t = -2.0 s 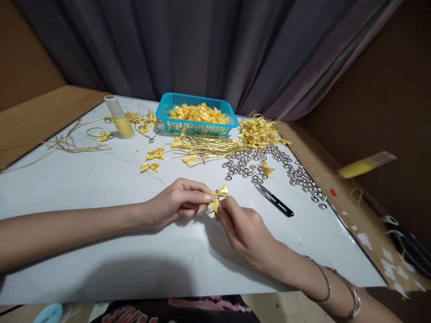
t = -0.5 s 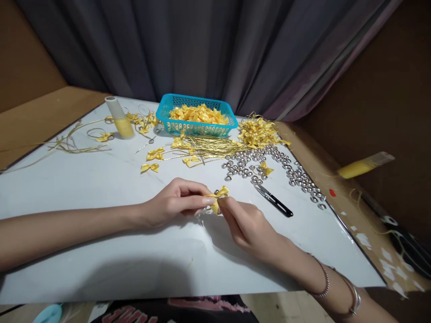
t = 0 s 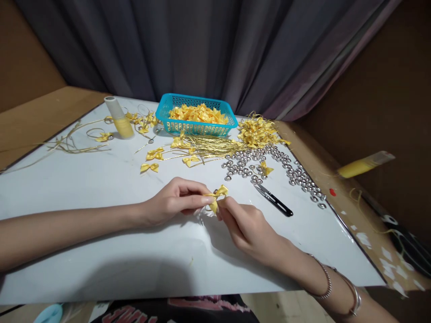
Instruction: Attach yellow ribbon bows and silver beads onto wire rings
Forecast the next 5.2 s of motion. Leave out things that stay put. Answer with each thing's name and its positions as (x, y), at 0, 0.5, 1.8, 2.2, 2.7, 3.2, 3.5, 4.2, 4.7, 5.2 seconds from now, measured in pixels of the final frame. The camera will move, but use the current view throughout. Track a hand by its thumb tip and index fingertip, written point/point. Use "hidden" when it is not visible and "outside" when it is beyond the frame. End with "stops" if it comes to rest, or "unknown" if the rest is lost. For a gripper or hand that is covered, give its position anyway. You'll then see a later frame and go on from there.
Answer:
yellow ribbon bow with cord loop and silver bead: (217, 197) (217, 198) (217, 199) (216, 201) (216, 200) (215, 194) (213, 196) (214, 206) (209, 213) (212, 216)
needle with yellow thread: hidden hidden hidden hidden hidden hidden hidden (230, 191) (213, 201) (217, 179)
left hand: (214, 200)/(212, 213) (214, 202)/(208, 212) (212, 202)/(203, 210) (210, 206)/(207, 211) (213, 207)/(200, 213) (212, 198)/(209, 209) (211, 199)/(208, 210) (212, 207)/(208, 215) (210, 211)/(201, 216) (212, 217)/(204, 223)
right hand: (226, 214)/(220, 221) (228, 214)/(222, 227) (227, 210)/(218, 222) (227, 209)/(218, 214) (226, 211)/(215, 214) (217, 210)/(216, 216) (217, 215)/(215, 220) (229, 196)/(231, 191) (206, 197)/(198, 187) (211, 180)/(220, 180)

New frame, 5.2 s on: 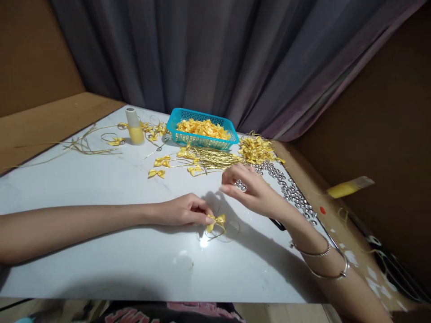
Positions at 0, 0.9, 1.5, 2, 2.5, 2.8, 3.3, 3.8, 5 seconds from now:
yellow ribbon bow with cord loop and silver bead: (215, 223) (214, 227) (214, 228) (214, 230) (213, 231) (214, 230) stops
needle with yellow thread: (223, 188) (227, 189) (249, 179) (286, 164) (305, 168) (312, 168) (309, 169) (316, 171) hidden
left hand: (215, 223)/(207, 229) (213, 229)/(206, 234) (213, 229)/(205, 234) (210, 232)/(203, 236) (210, 232)/(202, 237) (211, 233)/(203, 237) (210, 233)/(203, 238) (210, 233)/(201, 236) (213, 225)/(204, 230)
right hand: (219, 189)/(224, 190) (223, 191)/(254, 202) (252, 174)/(278, 194) (297, 148)/(312, 183) (333, 136)/(341, 176) (345, 132)/(355, 172) (326, 142)/(346, 171) (347, 135)/(351, 165) (219, 227)/(210, 232)

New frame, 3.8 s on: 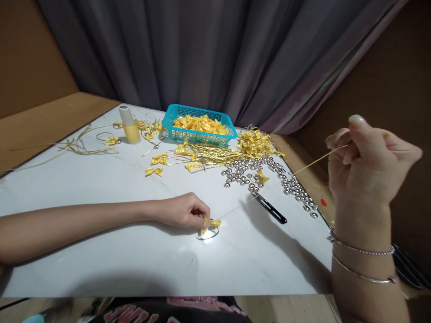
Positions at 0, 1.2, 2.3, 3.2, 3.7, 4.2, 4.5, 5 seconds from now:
yellow ribbon bow with cord loop and silver bead: (211, 225) (211, 223) (212, 214) (214, 207) stops
needle with yellow thread: (315, 162) hidden (218, 209) (219, 200) (231, 198) (243, 196) (241, 191) (250, 167)
left hand: (208, 229)/(199, 232) (211, 221)/(201, 226) (210, 205)/(195, 219) (212, 203)/(201, 214) stops
right hand: (347, 123)/(350, 154) (216, 223)/(208, 227) (217, 212)/(215, 210) (217, 206)/(213, 206) (223, 211)/(218, 201) (257, 193)/(249, 205) (260, 188)/(243, 196) (256, 168)/(251, 169)

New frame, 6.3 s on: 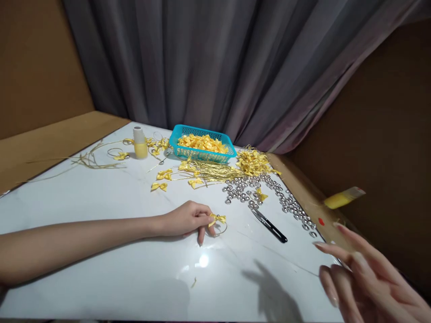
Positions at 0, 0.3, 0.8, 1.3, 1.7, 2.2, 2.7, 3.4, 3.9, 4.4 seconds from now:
yellow ribbon bow with cord loop and silver bead: (218, 221) (220, 223) (224, 222) (226, 224) (223, 226) (222, 229) (221, 232) (221, 240) (221, 234) (219, 243)
needle with yellow thread: hidden (233, 238) (222, 232) hidden hidden hidden (223, 247) (225, 232) (226, 251) (221, 236)
left hand: (219, 219)/(211, 232) (222, 224)/(216, 236) (224, 228)/(219, 246) (226, 228)/(221, 242) (223, 230)/(217, 242) (222, 234)/(216, 244) (220, 236)/(215, 246) (221, 241)/(215, 253) (220, 237)/(216, 247) (219, 242)/(213, 256)

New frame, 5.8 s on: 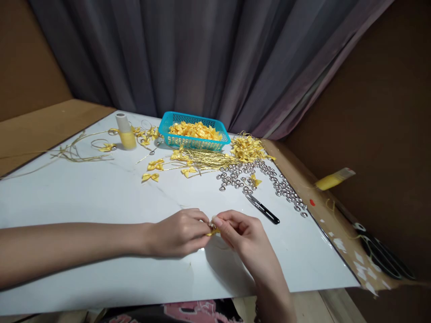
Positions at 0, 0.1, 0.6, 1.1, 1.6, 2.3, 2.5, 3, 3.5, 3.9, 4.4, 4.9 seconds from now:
yellow ribbon bow with cord loop and silver bead: (213, 231) (215, 231) (215, 224) (214, 218) (213, 212) (212, 210) (211, 208) (211, 208) (211, 208) (210, 206) (211, 207) (214, 215)
needle with yellow thread: (212, 223) (214, 222) (224, 227) (218, 234) (229, 218) (228, 231) (237, 226) (235, 224) (212, 224) stops
left hand: (210, 233)/(204, 247) (212, 234)/(206, 247) (211, 229)/(213, 236) (213, 221)/(210, 230) (213, 215)/(208, 224) (213, 213)/(210, 220) (213, 211)/(210, 219) (213, 211)/(211, 219) (213, 210)/(211, 219) (213, 207)/(211, 216) (213, 209)/(211, 217) (214, 219)/(211, 228)
right hand: (214, 218)/(213, 230) (215, 216)/(215, 229) (226, 221)/(227, 234) (221, 233)/(226, 246) (243, 219)/(239, 233) (240, 216)/(236, 233) (245, 217)/(242, 232) (245, 228)/(243, 231) (217, 232)/(210, 222) (218, 233)/(228, 250) (227, 236)/(233, 262) (210, 228)/(217, 225)

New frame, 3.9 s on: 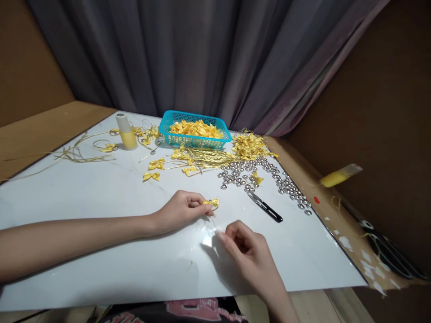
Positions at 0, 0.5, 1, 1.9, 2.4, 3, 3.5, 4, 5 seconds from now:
yellow ribbon bow with cord loop and silver bead: (211, 205) (212, 206) (215, 214) (219, 213) (223, 215) (223, 214) (221, 210) (220, 216) (213, 221)
left hand: (215, 206)/(212, 215) (214, 208)/(212, 216) (216, 217)/(212, 227) (216, 219)/(218, 229) (221, 217)/(220, 226) (223, 218)/(221, 222) (221, 214)/(218, 220) (223, 220)/(216, 228) (215, 225)/(217, 230)
right hand: (219, 232)/(230, 249) (229, 235)/(235, 261) (211, 227)/(219, 224) (218, 225)/(212, 233) (218, 225)/(213, 236) (219, 224)/(211, 234) (218, 226)/(221, 224) (221, 225)/(230, 225) (220, 216)/(212, 201)

